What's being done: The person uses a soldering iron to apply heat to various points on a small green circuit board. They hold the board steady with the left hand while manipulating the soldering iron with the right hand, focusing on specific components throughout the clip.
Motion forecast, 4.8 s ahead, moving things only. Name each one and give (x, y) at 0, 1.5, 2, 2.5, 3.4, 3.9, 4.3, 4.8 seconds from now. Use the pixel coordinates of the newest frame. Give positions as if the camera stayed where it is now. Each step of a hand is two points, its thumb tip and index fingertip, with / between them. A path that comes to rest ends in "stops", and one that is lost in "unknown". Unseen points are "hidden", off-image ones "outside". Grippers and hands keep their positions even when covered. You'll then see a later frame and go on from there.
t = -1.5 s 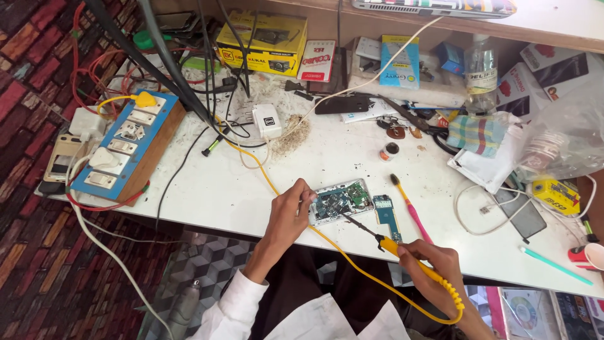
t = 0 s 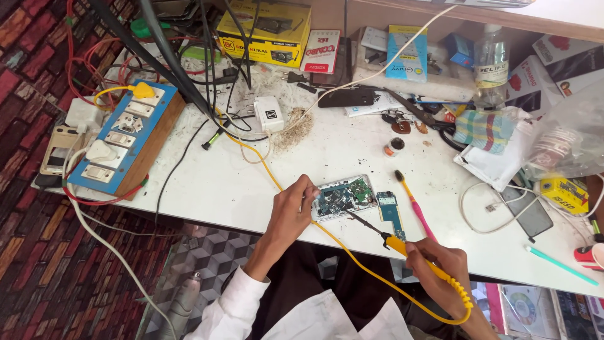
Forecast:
right hand: (410, 247)/(409, 253) (399, 257)/(400, 255) (407, 245)/(406, 257) (414, 242)/(409, 245) stops

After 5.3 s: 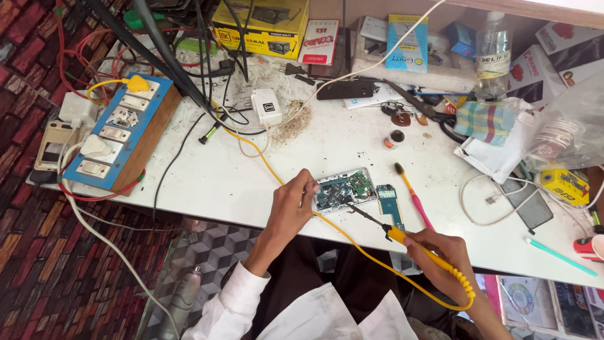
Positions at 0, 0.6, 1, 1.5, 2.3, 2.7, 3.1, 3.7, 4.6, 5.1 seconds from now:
right hand: (409, 245)/(406, 241) (414, 237)/(411, 244) (414, 236)/(412, 245) (413, 237)/(410, 244) (411, 239)/(410, 245) (410, 240)/(409, 245) (417, 238)/(413, 243) stops

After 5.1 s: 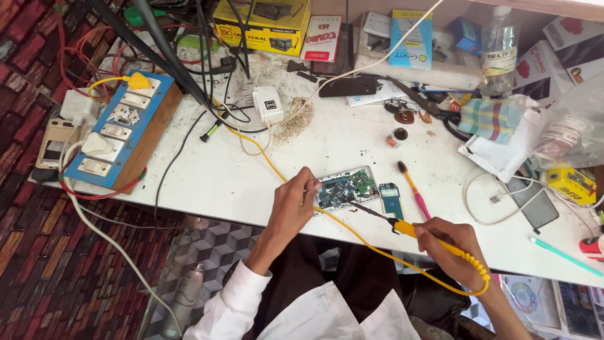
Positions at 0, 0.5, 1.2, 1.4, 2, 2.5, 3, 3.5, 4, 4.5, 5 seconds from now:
yellow soldering iron: (406, 228) (405, 233) (406, 234) (403, 236) (393, 242) (382, 250) (380, 249) (374, 250) (382, 243) (406, 231) (401, 233)
right hand: (419, 232)/(415, 236) (419, 234)/(415, 238) (420, 234)/(415, 244) (415, 241)/(411, 242) (401, 255)/(402, 250) (388, 268)/(390, 260) (387, 260)/(389, 256) (375, 268)/(377, 255) (390, 254)/(391, 251) (419, 234)/(414, 241) (414, 235)/(410, 241)

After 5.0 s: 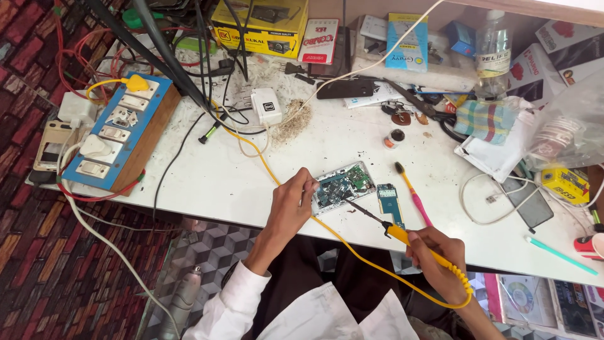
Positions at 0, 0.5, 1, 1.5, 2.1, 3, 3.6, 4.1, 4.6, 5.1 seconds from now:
right hand: (411, 235)/(407, 242) (414, 235)/(409, 240) (418, 231)/(412, 237) (409, 239)/(407, 243) (398, 248)/(398, 246) (410, 239)/(408, 240) stops

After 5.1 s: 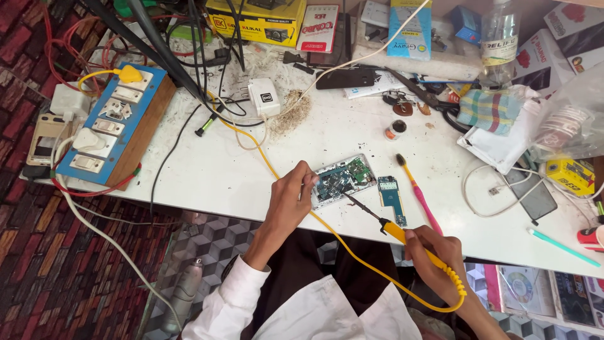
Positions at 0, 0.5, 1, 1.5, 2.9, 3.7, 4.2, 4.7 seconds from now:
yellow soldering iron: (394, 231) (389, 234) (385, 240) (394, 236) (397, 231) (404, 223) stops
right hand: (410, 234)/(408, 247) (398, 245)/(398, 240) (390, 251)/(391, 246) (403, 243)/(403, 241) (408, 234)/(408, 239) (419, 224)/(412, 233) (408, 235)/(407, 229) (418, 224)/(410, 231)

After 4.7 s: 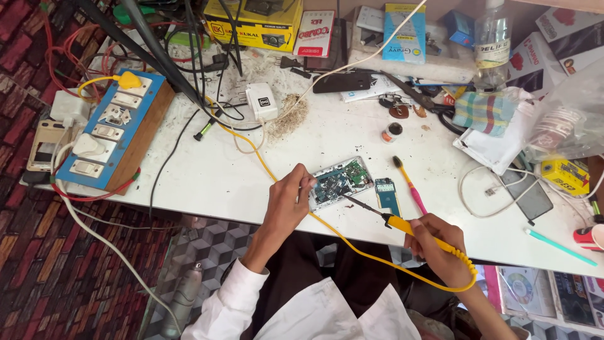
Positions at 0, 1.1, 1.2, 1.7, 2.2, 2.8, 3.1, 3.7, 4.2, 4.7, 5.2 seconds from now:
right hand: (415, 225)/(408, 232) (403, 232)/(401, 237) (402, 238)/(402, 238) (407, 233)/(407, 242) (414, 227)/(407, 228) (419, 226)/(415, 229) (418, 226)/(414, 231) (420, 226)/(415, 232) (408, 234)/(405, 231) (412, 227)/(411, 235) (409, 223)/(405, 223)

